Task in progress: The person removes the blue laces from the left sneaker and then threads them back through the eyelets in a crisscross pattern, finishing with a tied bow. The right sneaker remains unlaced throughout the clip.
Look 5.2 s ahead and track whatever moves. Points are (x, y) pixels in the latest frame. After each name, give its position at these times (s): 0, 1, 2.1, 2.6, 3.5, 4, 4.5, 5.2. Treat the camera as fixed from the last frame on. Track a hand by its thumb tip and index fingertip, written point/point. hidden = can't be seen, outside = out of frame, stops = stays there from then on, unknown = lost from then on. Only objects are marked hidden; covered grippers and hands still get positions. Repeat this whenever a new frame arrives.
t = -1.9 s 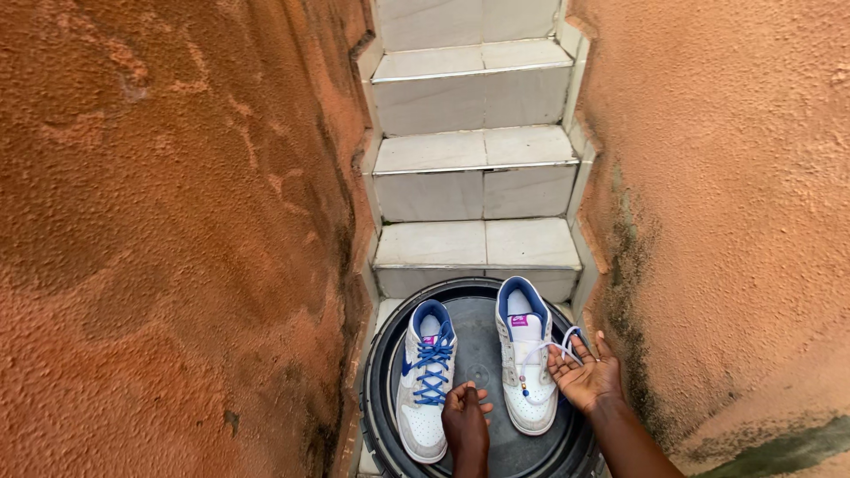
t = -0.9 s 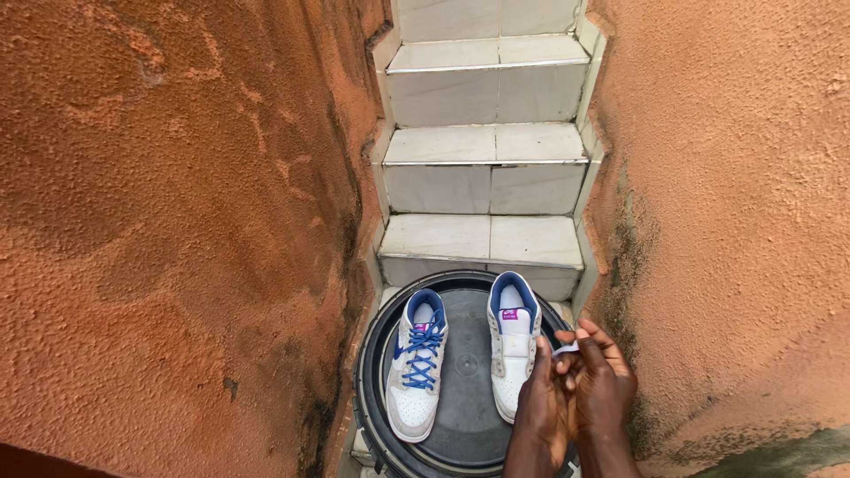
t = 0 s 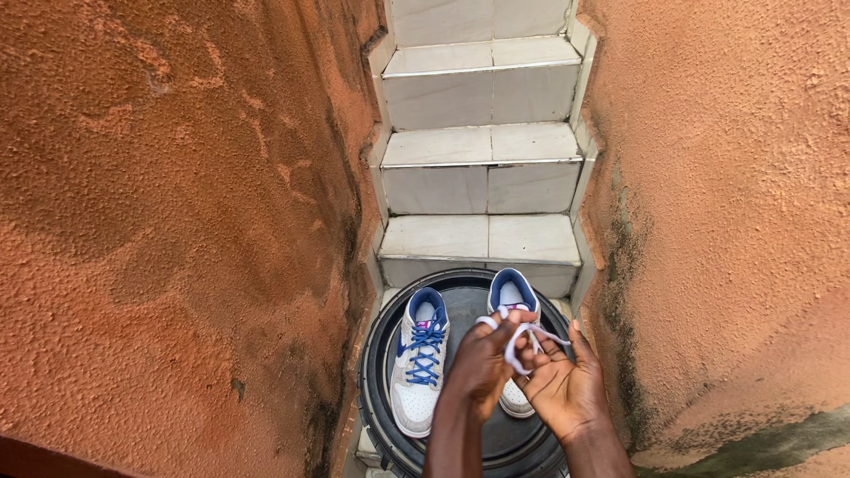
white shoelace: (518, 337) (460, 386) (432, 360) (462, 374) (452, 377) stops
left hand: (514, 313)/(535, 318) (428, 305)/(426, 315) (406, 261)/(421, 258) (466, 310)/(470, 314) (511, 365)/(512, 367) (516, 367)/(519, 367) (518, 362)/(515, 365) (500, 371)/(504, 369)
right hand: (575, 323)/(539, 332) (485, 318)/(470, 325) (406, 392)/(412, 387) (485, 381)/(498, 365) (526, 368)/(531, 369) (529, 372)/(529, 373) (531, 374)/(529, 369) (542, 365)/(537, 370)

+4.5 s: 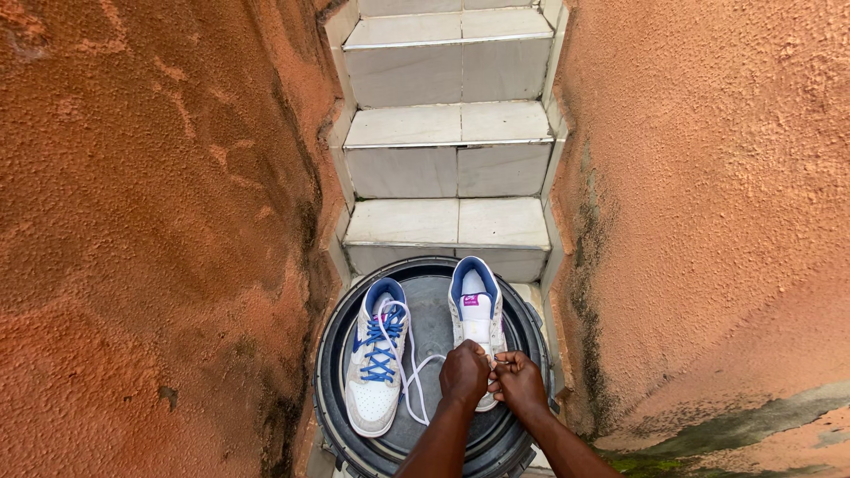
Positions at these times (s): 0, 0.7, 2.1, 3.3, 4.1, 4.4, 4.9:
white shoelace: (416, 372) (416, 373) (443, 360) (447, 360) stops
left hand: (483, 354)/(481, 358) (465, 365)/(470, 361) (415, 368)/(414, 368) (410, 368)/(406, 368) (406, 363)/(404, 361) (415, 365)/(413, 363) (428, 363)/(427, 366)
right hand: (498, 366)/(496, 359) (509, 356)/(504, 360) (551, 358)/(544, 363) (533, 353)/(527, 356) (540, 354)/(536, 356) (509, 357)/(507, 362) (513, 352)/(510, 360)

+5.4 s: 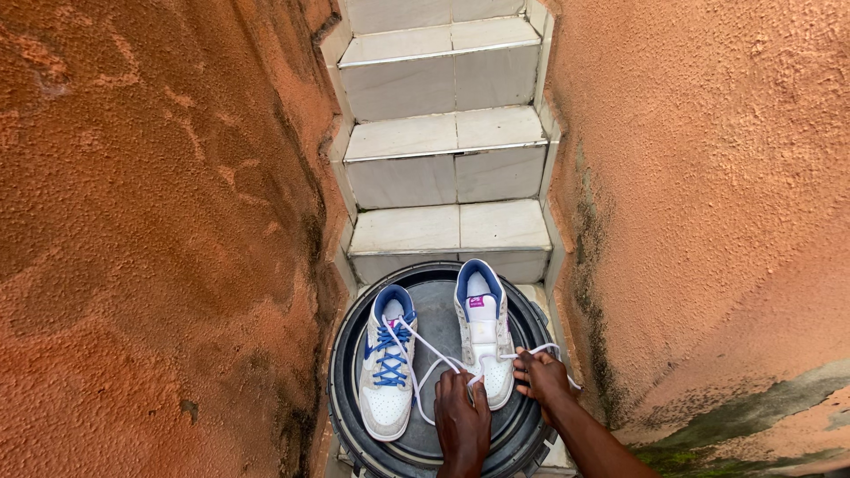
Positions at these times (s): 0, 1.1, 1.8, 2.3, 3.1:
left hand: (478, 382)/(473, 380) (456, 359)/(450, 356) (424, 321)/(431, 317) (448, 324)/(455, 325) (494, 393)/(484, 396)

